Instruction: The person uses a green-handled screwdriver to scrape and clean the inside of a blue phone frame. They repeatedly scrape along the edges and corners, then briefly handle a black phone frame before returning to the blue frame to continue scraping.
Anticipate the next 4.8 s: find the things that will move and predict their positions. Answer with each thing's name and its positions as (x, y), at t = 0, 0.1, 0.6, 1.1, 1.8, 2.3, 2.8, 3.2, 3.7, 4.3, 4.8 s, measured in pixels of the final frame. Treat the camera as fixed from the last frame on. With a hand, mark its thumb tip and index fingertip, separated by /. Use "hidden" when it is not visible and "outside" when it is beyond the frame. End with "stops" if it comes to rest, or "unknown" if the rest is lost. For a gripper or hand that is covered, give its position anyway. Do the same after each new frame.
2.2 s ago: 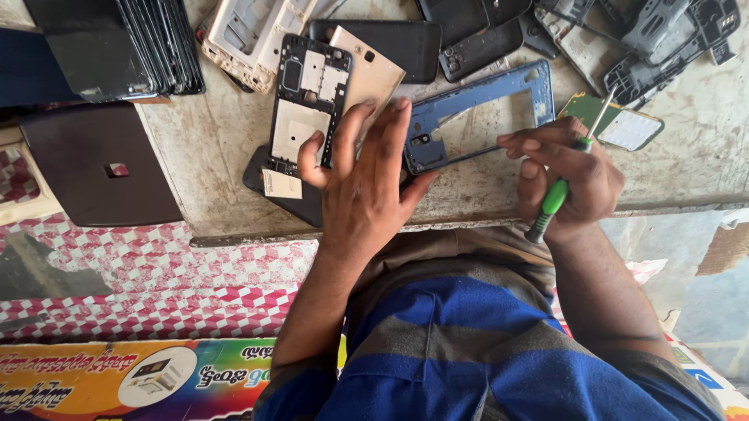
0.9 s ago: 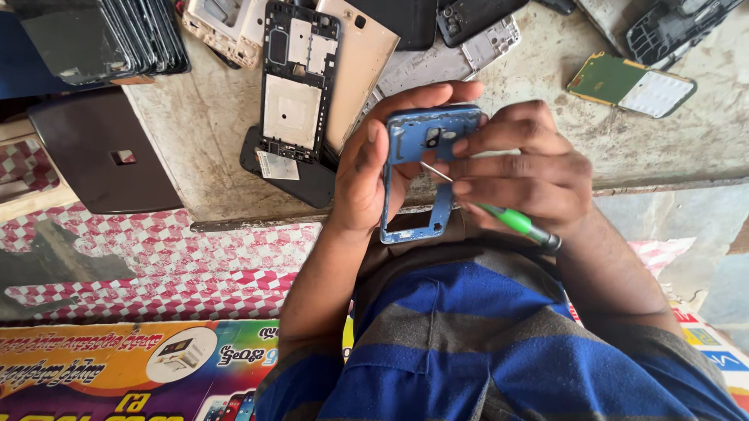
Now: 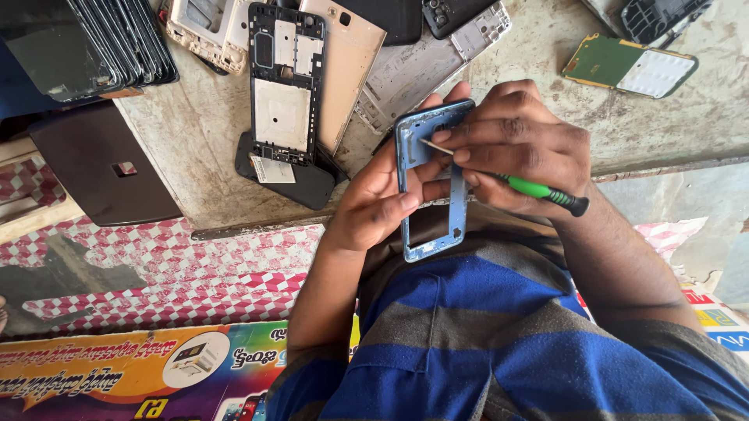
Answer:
left hand: (409, 191)/(432, 104) (412, 175)/(431, 98) (414, 165)/(437, 120) (421, 172)/(426, 121) (423, 161)/(439, 110) (426, 168)/(431, 123) (420, 163)/(433, 119) (425, 161)/(438, 121) (422, 160)/(433, 121) stops

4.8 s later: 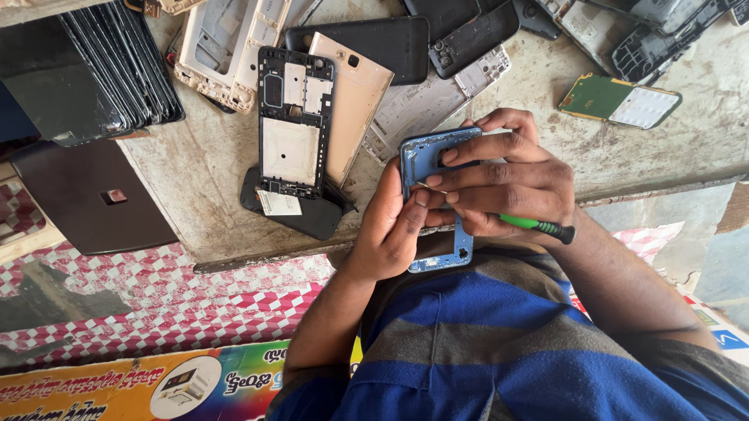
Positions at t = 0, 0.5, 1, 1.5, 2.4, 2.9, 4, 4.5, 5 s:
green-handled screwdriver: (495, 214) (494, 214) (494, 213) (494, 214) (521, 206) (553, 181) (536, 207) (529, 213) (535, 209)
left hand: (421, 194)/(428, 150) (422, 193)/(427, 149) (421, 193)/(427, 148) (422, 192)/(428, 149) (428, 190)/(418, 130) (451, 199)/(395, 136) (429, 193)/(430, 189) (425, 188)/(427, 182) (396, 193)/(396, 188)
right hand: (453, 209)/(459, 196) (454, 205)/(460, 201) (450, 202)/(458, 199) (452, 204)/(457, 200) (473, 201)/(485, 196) (507, 189)/(512, 169) (479, 212)/(492, 193) (469, 210)/(486, 193) (483, 212)/(495, 194)

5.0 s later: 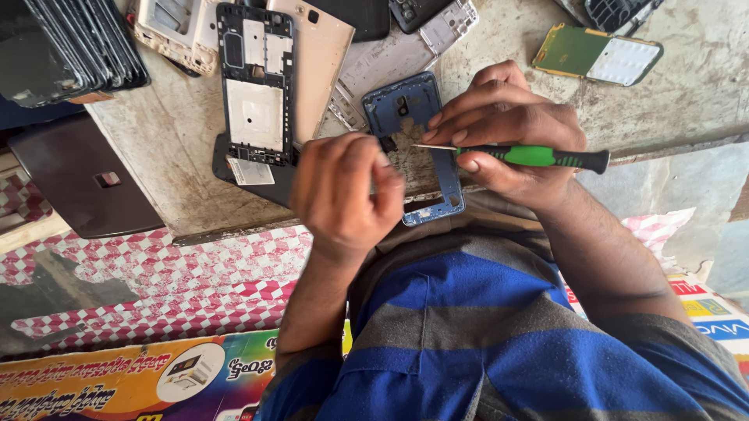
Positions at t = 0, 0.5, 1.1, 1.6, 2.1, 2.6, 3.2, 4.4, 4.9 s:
blue phone frame: (414, 149) (414, 149) (414, 149) (420, 156) (416, 155) (421, 162) (416, 172) (419, 169) (421, 169)
green-handled screwdriver: (511, 154) (510, 145) (468, 156) (456, 143) (483, 158) (492, 172) (473, 177) stops
left hand: (374, 150)/(373, 144) (91, 207)/(125, 223) (379, 201)/(364, 194) (417, 199)/(370, 159) (417, 175)/(411, 133) (399, 176)/(406, 122) (405, 164)/(405, 111) (404, 164)/(413, 110) (410, 164)/(412, 113)
right hand: (458, 159)/(471, 143) (457, 148)/(467, 130) (423, 160)/(435, 144) (418, 152)/(423, 125) (455, 178)/(451, 140) (461, 160)/(467, 149) (439, 163)/(445, 163) (441, 172)/(449, 174) (437, 171)/(446, 169)

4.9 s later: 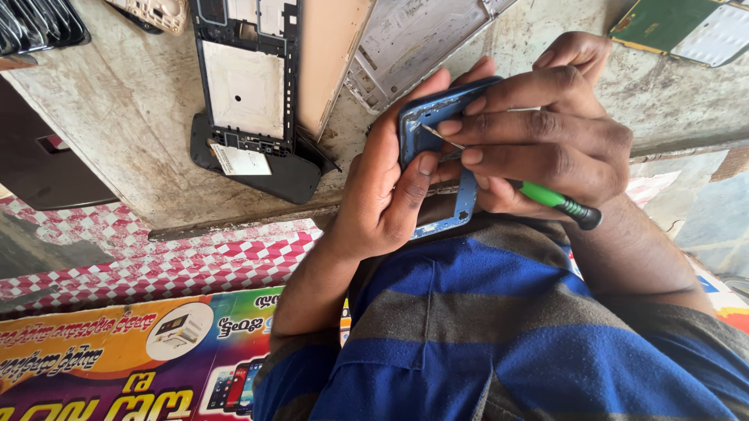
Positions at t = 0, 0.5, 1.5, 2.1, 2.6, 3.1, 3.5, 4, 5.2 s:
green-handled screwdriver: (510, 179) (514, 185) (512, 180) (501, 184) (518, 176) (510, 185) (515, 178) (526, 178) (523, 182)
right hand: (466, 169)/(476, 164) (455, 162)/(471, 173) (476, 176)/(478, 169) (464, 176)/(461, 170) (465, 161)/(478, 166) (462, 174)/(467, 177) (459, 158)/(474, 165) (474, 160)/(491, 164) (476, 165)/(482, 172)

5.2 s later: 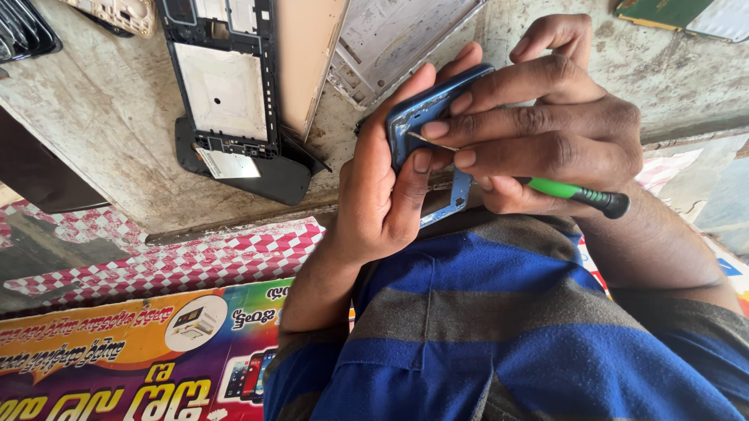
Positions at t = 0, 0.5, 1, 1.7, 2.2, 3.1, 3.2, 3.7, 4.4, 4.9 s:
blue phone frame: (434, 149) (433, 148) (434, 145) (432, 150) (430, 154) (430, 167) stops
right hand: (468, 160)/(474, 166) (465, 150)/(478, 160) (455, 150)/(460, 157) (461, 161)/(465, 160) (473, 155)/(476, 150) (464, 160)/(468, 166) (467, 164)/(464, 171) (468, 166)/(464, 168) (468, 175)/(465, 166) (467, 171)/(463, 157)

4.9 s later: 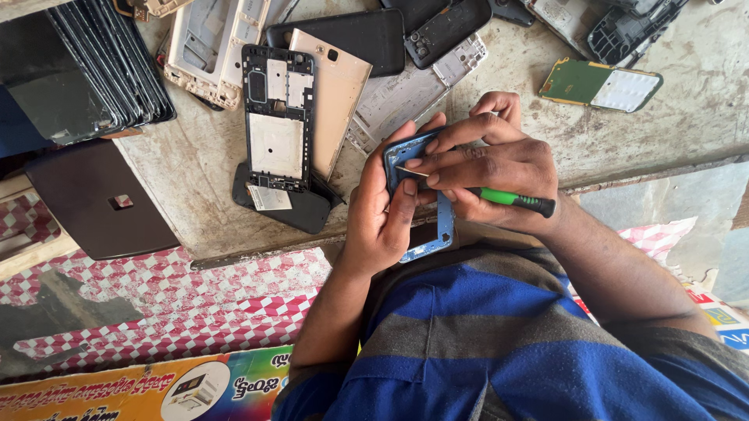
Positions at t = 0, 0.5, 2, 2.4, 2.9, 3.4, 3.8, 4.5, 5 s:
green-handled screwdriver: (475, 191) (477, 191) (479, 193) (471, 193) (473, 189) (473, 193) (478, 182) (482, 182) (483, 177)
left hand: (410, 178)/(409, 128) (409, 180)/(408, 129) (410, 185)/(403, 125) (410, 184)/(398, 126) stops

